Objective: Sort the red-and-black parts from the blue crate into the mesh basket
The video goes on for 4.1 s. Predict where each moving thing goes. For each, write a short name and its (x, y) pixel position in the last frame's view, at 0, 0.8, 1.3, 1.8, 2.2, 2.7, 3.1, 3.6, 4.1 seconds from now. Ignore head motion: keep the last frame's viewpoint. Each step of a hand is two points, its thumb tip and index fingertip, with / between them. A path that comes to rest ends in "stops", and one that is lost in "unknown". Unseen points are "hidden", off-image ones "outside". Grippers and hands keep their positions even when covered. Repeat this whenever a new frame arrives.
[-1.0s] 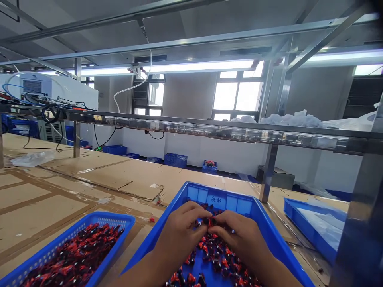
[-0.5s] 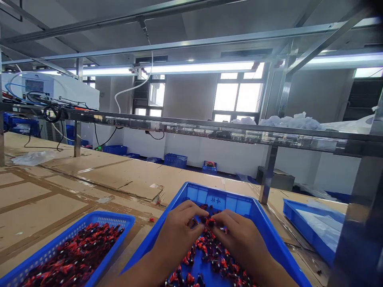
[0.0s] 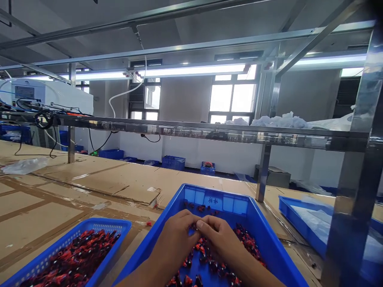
left hand: (202, 228)/(207, 224) (199, 212)/(200, 210) (198, 212)/(202, 223) (182, 206)/(198, 223) (186, 214)/(196, 221) (193, 217)/(194, 209) (194, 207)/(197, 211) (200, 216)/(200, 213) (203, 223)/(206, 217)
right hand: (200, 220)/(202, 229) (200, 227)/(199, 236) (196, 236)/(193, 222) (207, 224)/(204, 229) (193, 260)/(186, 253) (206, 223)/(206, 219) (205, 220)/(206, 218) (209, 218)/(209, 215) (208, 222)/(208, 217)

